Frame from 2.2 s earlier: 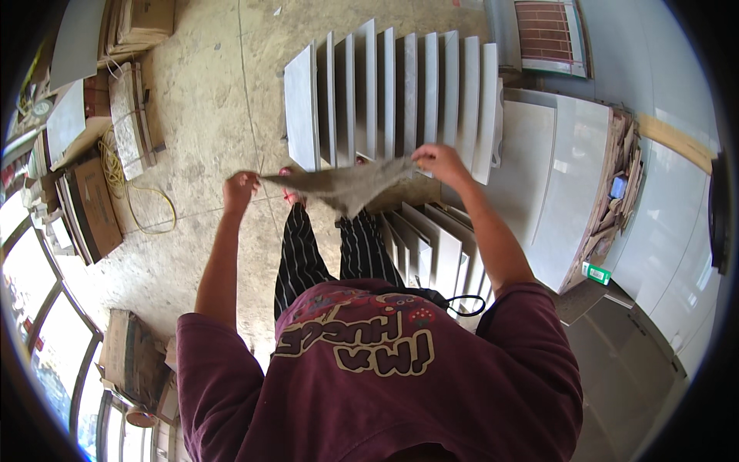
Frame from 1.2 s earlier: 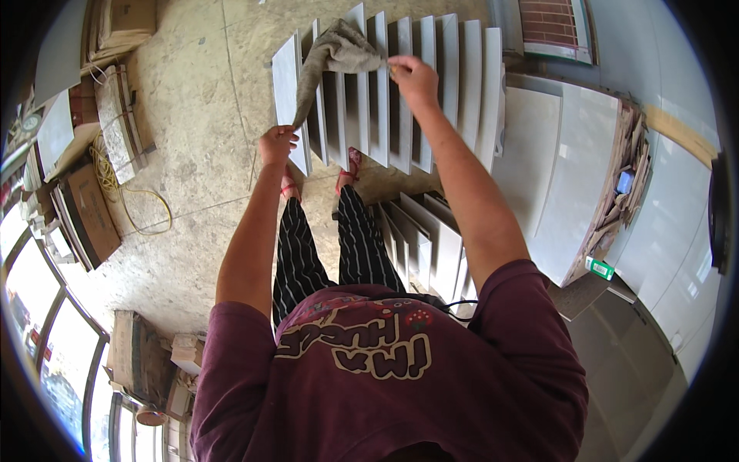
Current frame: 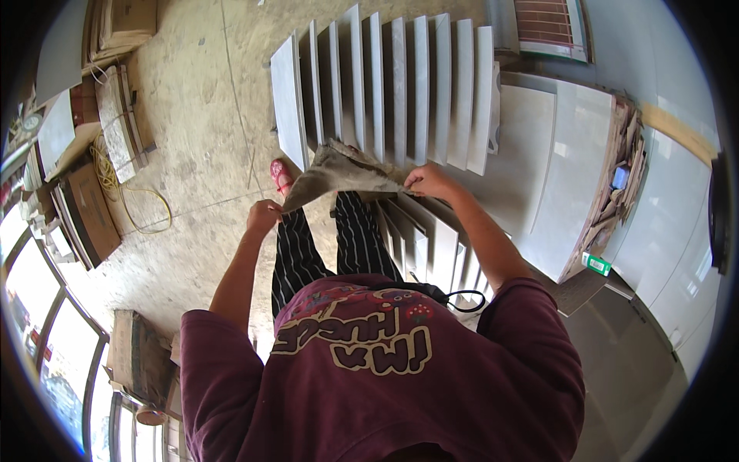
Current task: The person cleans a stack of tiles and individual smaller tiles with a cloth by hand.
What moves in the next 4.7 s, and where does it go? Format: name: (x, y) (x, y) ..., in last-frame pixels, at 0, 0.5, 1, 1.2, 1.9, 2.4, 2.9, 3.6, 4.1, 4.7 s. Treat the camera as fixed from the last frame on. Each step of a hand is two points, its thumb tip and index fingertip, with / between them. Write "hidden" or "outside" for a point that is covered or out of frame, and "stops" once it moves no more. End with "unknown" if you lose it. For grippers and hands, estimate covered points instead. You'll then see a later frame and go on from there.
gray-brown cleaning cloth: (341, 173) (364, 59) (379, 136) (393, 187) (450, 57) (421, 187) (395, 161) (258, 207) (233, 246) (206, 307)
left hand: (276, 212)/(280, 210) (275, 114)/(279, 111) (329, 192)/(332, 192) (323, 215)/(326, 215) (368, 110)/(373, 107) (347, 216)/(350, 215) (312, 215)/(316, 210) (206, 228)/(210, 225) (215, 245)/(218, 238) (211, 290)/(197, 270)
right hand: (412, 187)/(407, 185) (461, 80)/(456, 74) (457, 169)/(454, 166) (469, 185)/(464, 181) (521, 108)/(518, 104) (494, 197)/(491, 194) (480, 179)/(476, 174) (356, 225)/(359, 214) (257, 280)/(256, 266) (199, 323)/(192, 312)

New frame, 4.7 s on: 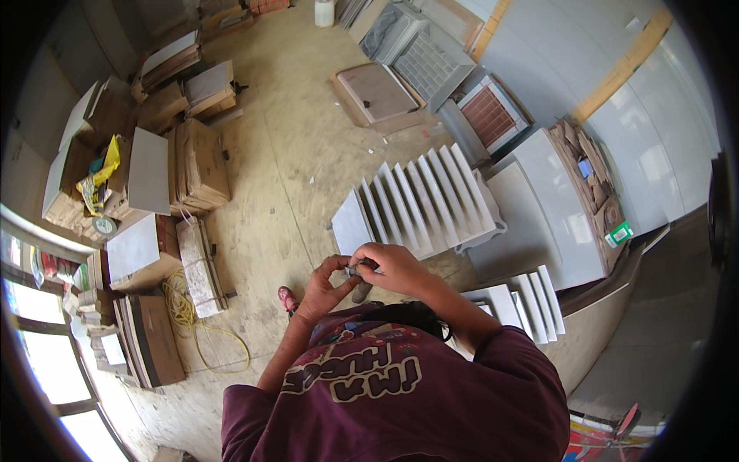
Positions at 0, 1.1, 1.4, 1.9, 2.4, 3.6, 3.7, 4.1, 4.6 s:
gray-brown cleaning cloth: (358, 277) (231, 214) (231, 192) (255, 125) (253, 102) (269, 33) (270, 32) (288, 17) (298, 11)
left hand: (356, 281)/(350, 261) (235, 224)/(231, 211) (234, 203)/(232, 191) (255, 138)/(255, 126) (260, 108)/(257, 103) (255, 40)/(253, 39) (256, 38)/(255, 37) (286, 18)/(286, 16) (295, 11)/(295, 11)
right hand: (361, 268)/(358, 260) (234, 209)/(234, 204) (233, 185)/(233, 180) (260, 121)/(260, 117) (265, 94)/(264, 91) (287, 24)/(288, 22) (286, 24)/(287, 22) (291, 16)/(292, 17) (303, 10)/(304, 10)

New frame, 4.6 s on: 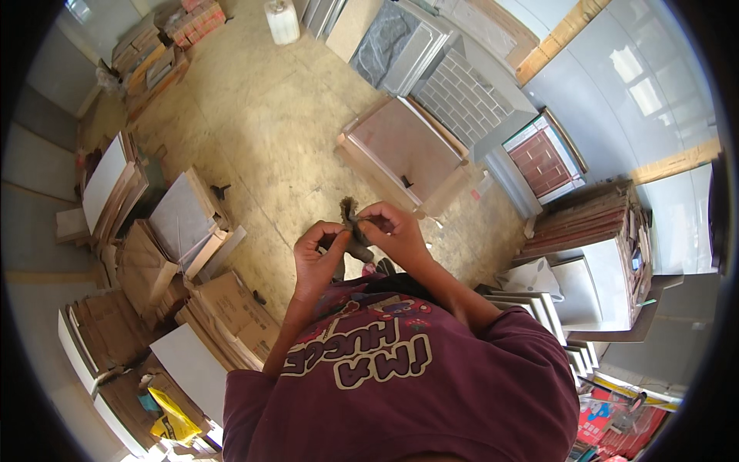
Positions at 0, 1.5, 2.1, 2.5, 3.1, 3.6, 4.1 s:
gray-brown cleaning cloth: (353, 231) (277, 67) (286, 30) (281, 6) outside outside outside
left hand: (345, 234)/(344, 233) (266, 83)/(268, 75) (283, 31)/(284, 31) (273, 10)/(277, 5) (273, 4)/outside outside outside
right hand: (364, 226)/(362, 219) (288, 66)/(292, 58) (290, 30)/(295, 25) (280, 10)/(287, 5) outside outside outside

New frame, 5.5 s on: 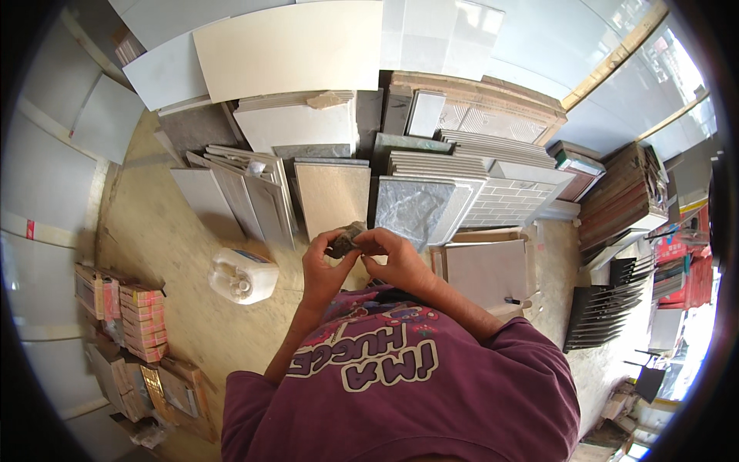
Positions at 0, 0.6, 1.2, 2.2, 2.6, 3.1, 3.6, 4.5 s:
gray-brown cleaning cloth: (348, 240) (348, 206) (309, 186) (337, 204) (344, 201) (343, 199) (353, 203) (381, 212)
left hand: (356, 250)/(345, 233) (351, 211)/(349, 198) (304, 191)/(306, 175) (333, 210)/(337, 194) (341, 208)/(345, 193) (340, 207)/(342, 193) (351, 211)/(355, 194) (370, 219)/(379, 204)
right hand: (367, 259)/(361, 240) (367, 220)/(365, 201) (323, 199)/(325, 173) (349, 219)/(353, 193) (356, 217)/(359, 189) (353, 214)/(360, 187) (364, 215)/(371, 219) (386, 225)/(389, 223)

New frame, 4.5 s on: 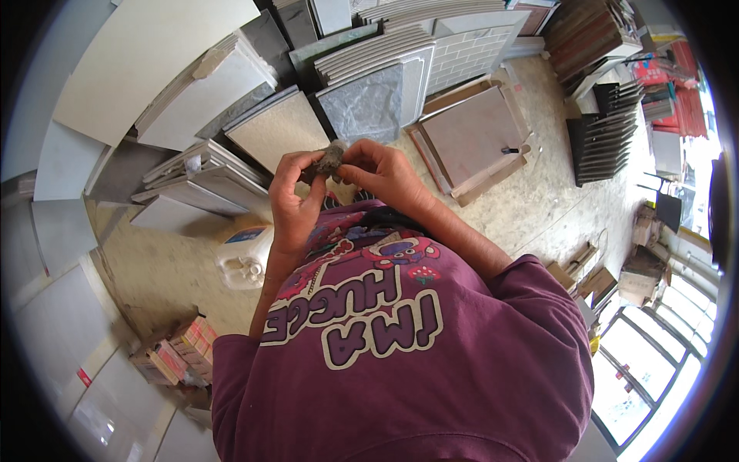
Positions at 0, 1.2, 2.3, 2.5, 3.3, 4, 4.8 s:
gray-brown cleaning cloth: (329, 161) (372, 142) (436, 123) (423, 126) (411, 121) (422, 104) (432, 25)
left hand: (322, 174)/(322, 154) (356, 150)/(354, 135) (409, 111)/(410, 101) (399, 114)/(400, 101) (393, 127)/(393, 114) (361, 127)/(355, 124) (384, 30)/(380, 27)
right hand: (343, 172)/(345, 165) (394, 121)/(393, 119) (461, 95)/(454, 95) (444, 113)/(442, 100) (427, 113)/(427, 106) (479, 75)/(475, 70) (479, 41)/(480, 40)

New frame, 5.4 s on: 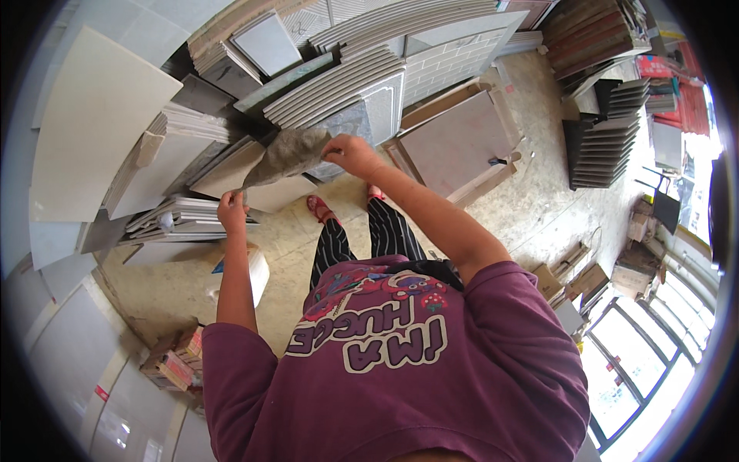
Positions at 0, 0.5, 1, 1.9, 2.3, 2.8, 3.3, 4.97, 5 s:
gray-brown cleaning cloth: (289, 154) (368, 68) (312, 123) (367, 60) (294, 137) (326, 115) (358, 69) (300, 132) (297, 135)
left hand: (240, 192)/(238, 190) (314, 80)/(313, 77) (247, 174)/(246, 175) (305, 83)/(302, 82) (239, 188)/(239, 190) (258, 111)/(257, 110) (292, 87)/(290, 84) (239, 168)/(236, 168) (236, 175)/(234, 175)
right hand: (328, 159)/(325, 155) (447, 60)/(449, 55) (335, 145)/(333, 141) (422, 67)/(424, 62) (324, 164)/(321, 161) (388, 84)/(383, 81) (390, 101)/(391, 97) (332, 164)/(330, 161) (329, 170)/(327, 166)

